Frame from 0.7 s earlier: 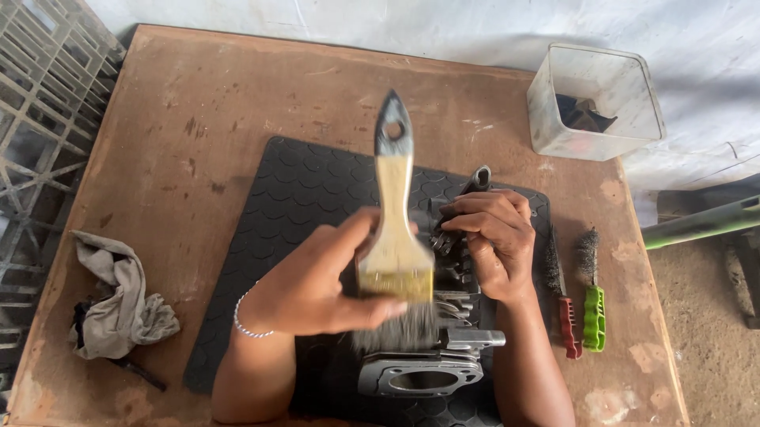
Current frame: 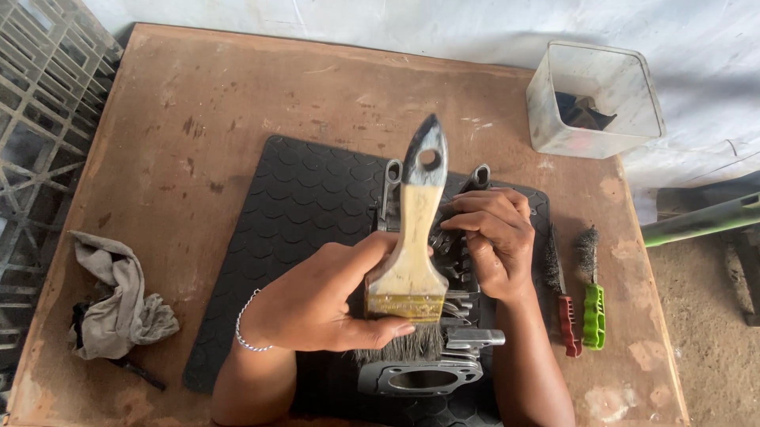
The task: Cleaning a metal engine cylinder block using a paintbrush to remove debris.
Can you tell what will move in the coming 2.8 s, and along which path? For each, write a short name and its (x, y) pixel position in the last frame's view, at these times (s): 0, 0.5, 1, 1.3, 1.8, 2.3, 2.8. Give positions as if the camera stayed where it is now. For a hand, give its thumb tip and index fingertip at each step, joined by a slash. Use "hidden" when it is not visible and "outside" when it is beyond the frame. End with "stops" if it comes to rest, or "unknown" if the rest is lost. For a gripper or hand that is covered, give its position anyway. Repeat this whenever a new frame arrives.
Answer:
wooden-handled paintbrush: (411, 255) (401, 247) (396, 217) (400, 230) (403, 234) (402, 242) (405, 236)
left hand: (401, 333)/(408, 256) (403, 328)/(419, 255) (404, 282)/(395, 225) (399, 292)/(393, 230) (398, 299)/(401, 237) (398, 313)/(398, 244) (401, 299)/(403, 237)

